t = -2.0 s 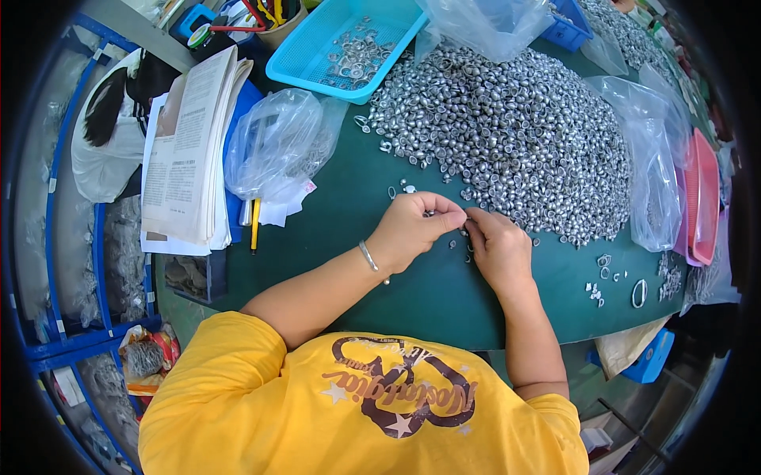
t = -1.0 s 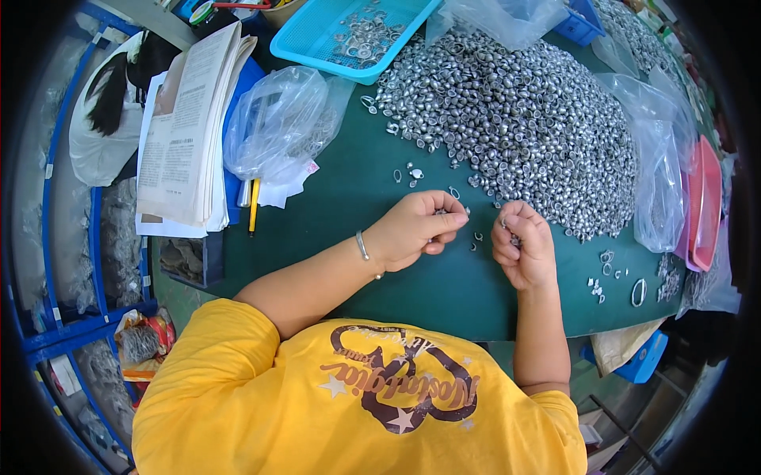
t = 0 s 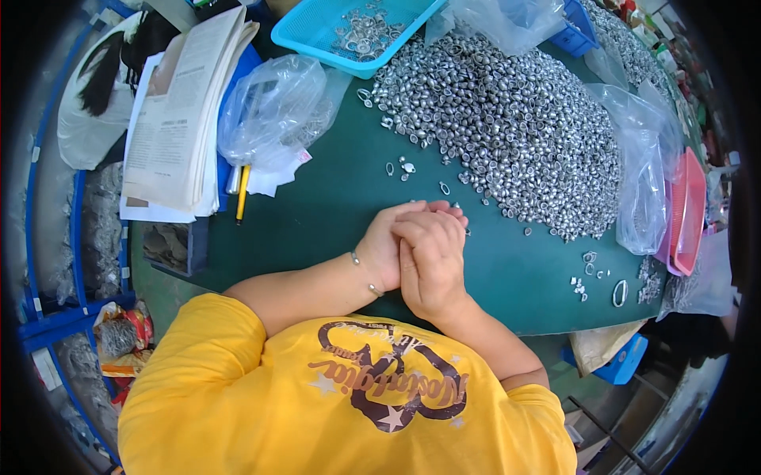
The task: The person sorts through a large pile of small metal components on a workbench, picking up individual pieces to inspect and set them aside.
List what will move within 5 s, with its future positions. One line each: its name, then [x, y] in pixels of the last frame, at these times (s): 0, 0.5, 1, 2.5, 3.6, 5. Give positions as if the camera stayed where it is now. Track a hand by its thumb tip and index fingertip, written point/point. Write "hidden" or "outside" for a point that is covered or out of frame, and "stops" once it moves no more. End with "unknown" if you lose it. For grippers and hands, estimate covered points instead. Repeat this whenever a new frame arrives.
handful of small silver metal pieces: [426, 249] [424, 264] [423, 264] [448, 293] stops
left hand: [424, 201]/[444, 204] [440, 228]/[429, 256] [437, 227]/[428, 254] [464, 261]/[462, 284] [454, 262]/[455, 286] [454, 261]/[458, 285]
right hand: [412, 237]/[405, 228] [499, 207]/[498, 202] [495, 210]/[494, 205] [510, 208]/[513, 205] [528, 218]/[524, 221] [524, 226]/[523, 219]

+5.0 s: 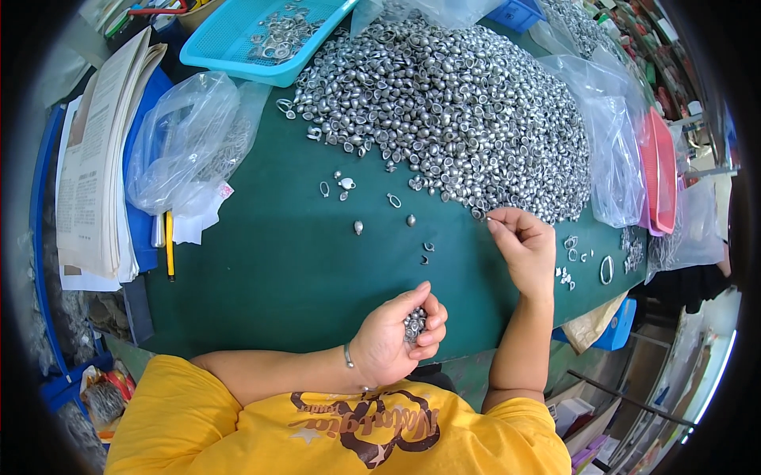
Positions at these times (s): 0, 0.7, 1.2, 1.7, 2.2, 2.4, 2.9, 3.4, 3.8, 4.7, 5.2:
handful of small silver metal pieces: [414, 324] [414, 323] [414, 323] [414, 324] [414, 324] [413, 324] [420, 325] [420, 321] [423, 318] [428, 314] [431, 313]
small silver metal cap: hidden hidden hidden [478, 223] [488, 227] [497, 233] hidden hidden hidden hidden hidden
right hand: [494, 225]/[491, 218] [486, 215]/[493, 215] [487, 213]/[489, 211] [490, 220]/[491, 216] [494, 226]/[490, 223] [501, 228]/[493, 228] [440, 193]/[436, 189] [452, 182]/[440, 177] [409, 168]/[408, 161] [401, 160]/[405, 154] [354, 170]/[354, 164]

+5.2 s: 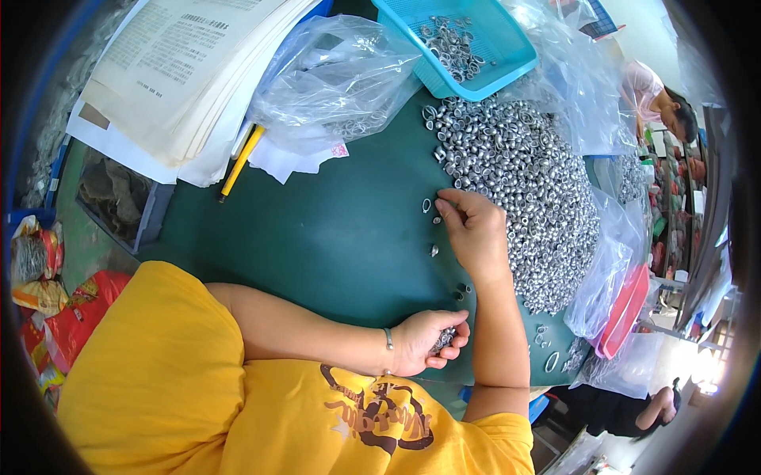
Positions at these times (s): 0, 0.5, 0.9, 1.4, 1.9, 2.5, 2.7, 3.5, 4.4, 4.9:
handful of small silver metal pieces: [444, 338] [445, 339] [446, 340] [444, 337] [439, 347] [432, 358] [428, 362] [418, 373] [425, 364] [424, 363]
batch of oval silver metal caps: hidden hidden hidden hidden hidden [502, 250] [477, 239] [439, 252] [444, 270] [444, 270]
small silver metal cap: [438, 197] [483, 225] hidden hidden hidden hidden hidden hidden hidden hidden
small silver metal cap: [436, 220] [436, 220] [436, 220] [490, 237] hidden hidden hidden hidden hidden hidden
right hand: [448, 201]/[449, 195] [495, 217]/[486, 217] [447, 225]/[448, 219] [501, 231]/[494, 230] [447, 302]/[450, 300] [508, 270]/[511, 241] [466, 269]/[480, 240] [420, 291]/[428, 254] [505, 261]/[503, 253] [529, 267]/[533, 257]

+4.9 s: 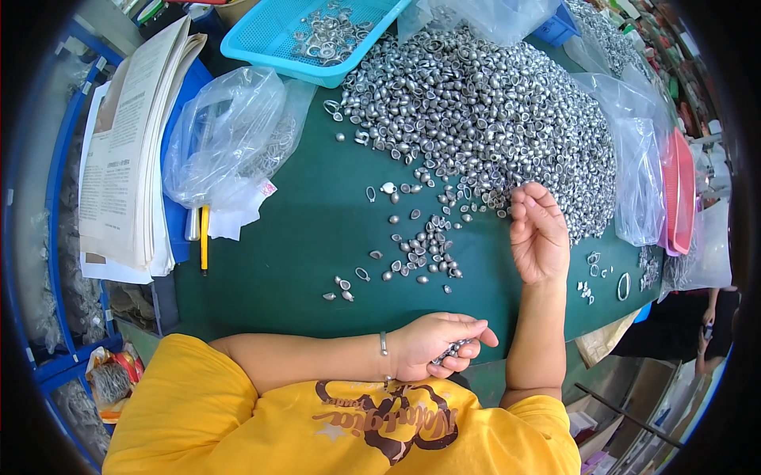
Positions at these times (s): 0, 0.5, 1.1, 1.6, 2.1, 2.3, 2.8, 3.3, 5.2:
right hand: [529, 199]/[528, 186] [518, 197]/[512, 195] [490, 204]/[489, 203] [497, 200]/[494, 205] [501, 202]/[495, 201] [456, 233]/[456, 226] [473, 215]/[473, 216] [493, 201]/[486, 204] [492, 211]/[487, 200]

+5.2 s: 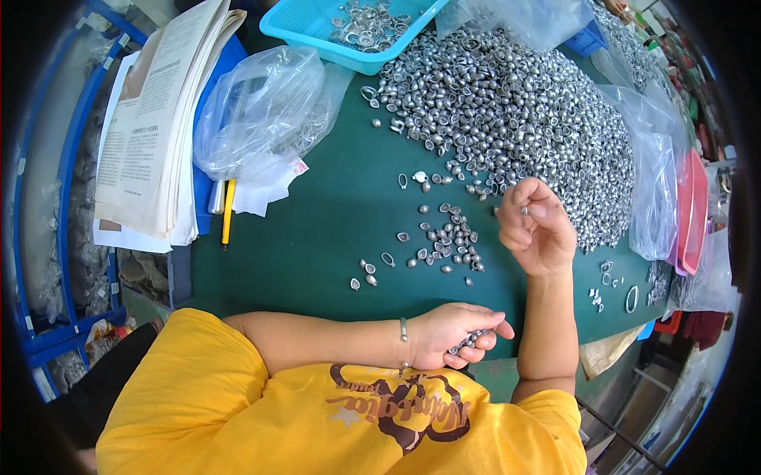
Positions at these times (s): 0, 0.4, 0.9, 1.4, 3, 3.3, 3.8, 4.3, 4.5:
right hand: [520, 208]/[516, 197] [473, 220]/[471, 211] [501, 229]/[501, 218] [471, 223]/[474, 218] [482, 215]/[484, 209] [490, 232]/[489, 230] [498, 229]/[494, 222] [476, 248]/[477, 242] [482, 243]/[481, 244]

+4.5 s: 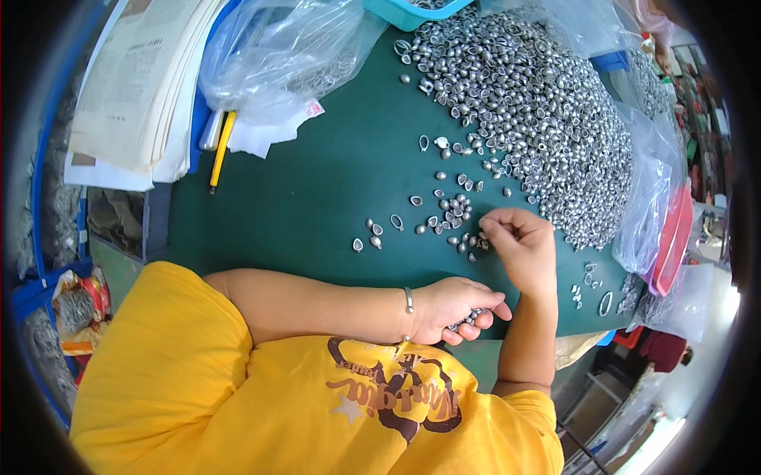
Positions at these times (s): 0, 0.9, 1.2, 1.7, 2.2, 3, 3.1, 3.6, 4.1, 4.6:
left hand: [502, 295]/[503, 318] [505, 311]/[502, 333] [507, 309]/[504, 329] [506, 305]/[506, 327] [505, 308]/[506, 327] [504, 305]/[505, 323] [504, 306]/[505, 324] [501, 306]/[503, 324] stops
right hand: [488, 222]/[486, 222] [484, 242]/[483, 234] [508, 241]/[508, 236] [501, 245]/[502, 237] [504, 251]/[506, 242] [490, 218]/[485, 209] [494, 210]/[490, 203] [519, 203]/[515, 195] [551, 192]/[543, 183] [482, 201]/[482, 192]

